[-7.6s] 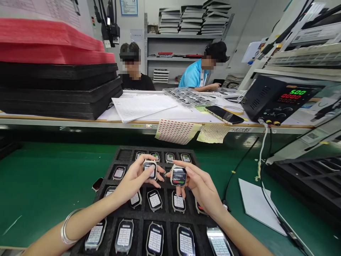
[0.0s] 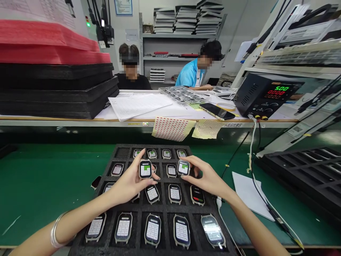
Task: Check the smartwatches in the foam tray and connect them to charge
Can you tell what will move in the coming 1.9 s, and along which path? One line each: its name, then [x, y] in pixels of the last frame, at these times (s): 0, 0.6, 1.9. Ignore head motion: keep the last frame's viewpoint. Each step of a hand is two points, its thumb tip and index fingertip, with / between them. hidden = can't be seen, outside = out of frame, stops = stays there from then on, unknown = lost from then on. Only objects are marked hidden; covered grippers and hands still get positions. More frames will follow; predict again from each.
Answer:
silver smartwatch: [145, 169] [134, 166] [134, 165]
silver smartwatch: [118, 169] hidden [119, 152]
silver smartwatch: [172, 170] [172, 170] [170, 157]
left hand: [154, 178]/[146, 149] [137, 172]/[141, 160] [121, 158]/[122, 147]
right hand: [182, 175]/[179, 159] [172, 175]/[173, 169] [164, 166]/[164, 149]

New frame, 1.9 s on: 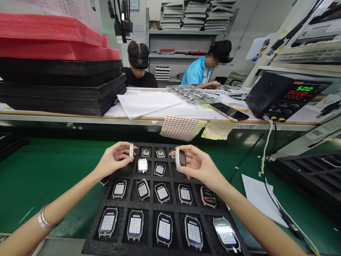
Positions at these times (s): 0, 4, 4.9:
silver smartwatch: [132, 151] [134, 166] [154, 173]
silver smartwatch: [181, 158] [181, 177] [182, 179]
left hand: [133, 158]/[133, 146] [150, 171]/[142, 145] [162, 180]/[158, 151]
right hand: [178, 167]/[178, 150] [181, 186]/[177, 161] [181, 186]/[177, 161]

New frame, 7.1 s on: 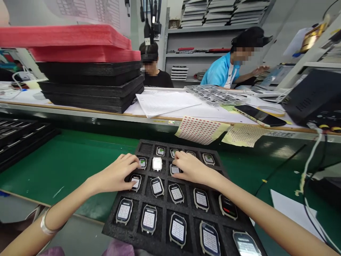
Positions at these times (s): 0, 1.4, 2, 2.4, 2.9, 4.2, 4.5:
silver smartwatch: [135, 183] [164, 156] [166, 171] stops
silver smartwatch: [175, 169] [187, 172] [190, 170] [192, 173] [192, 173] [195, 173] [197, 175]
left hand: [135, 179]/[142, 171] [170, 165]/[172, 145] [167, 170]/[174, 159] [172, 169]/[176, 162] [168, 176]/[174, 159] [170, 168]/[175, 160] [169, 175]/[173, 157]
right hand: [175, 174]/[175, 168] [182, 183]/[183, 163] [192, 166]/[186, 158] [197, 166]/[188, 162] [192, 171]/[188, 160] [197, 173]/[191, 159] [195, 170]/[190, 162]

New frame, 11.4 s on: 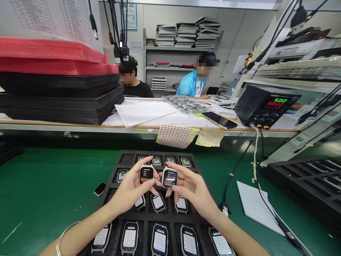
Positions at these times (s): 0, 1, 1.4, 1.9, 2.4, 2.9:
silver smartwatch: [147, 175] [147, 177] [138, 180] [114, 197] hidden hidden
silver smartwatch: [170, 178] [168, 177] [160, 174] [158, 174] hidden hidden
silver smartwatch: [139, 201] [139, 201] [139, 201] [139, 201] [139, 198] [135, 193]
silver smartwatch: [158, 202] [158, 202] [158, 202] [155, 200] [158, 191] [156, 177]
left hand: [156, 179]/[153, 156] [156, 183]/[153, 157] [146, 189]/[143, 159] [118, 204]/[123, 190] [141, 204]/[138, 193] [138, 202]/[141, 186]
right hand: [171, 184]/[167, 162] [167, 186]/[165, 162] [161, 181]/[156, 166] [163, 207]/[155, 198] [162, 200]/[157, 185] [153, 187]/[153, 173]

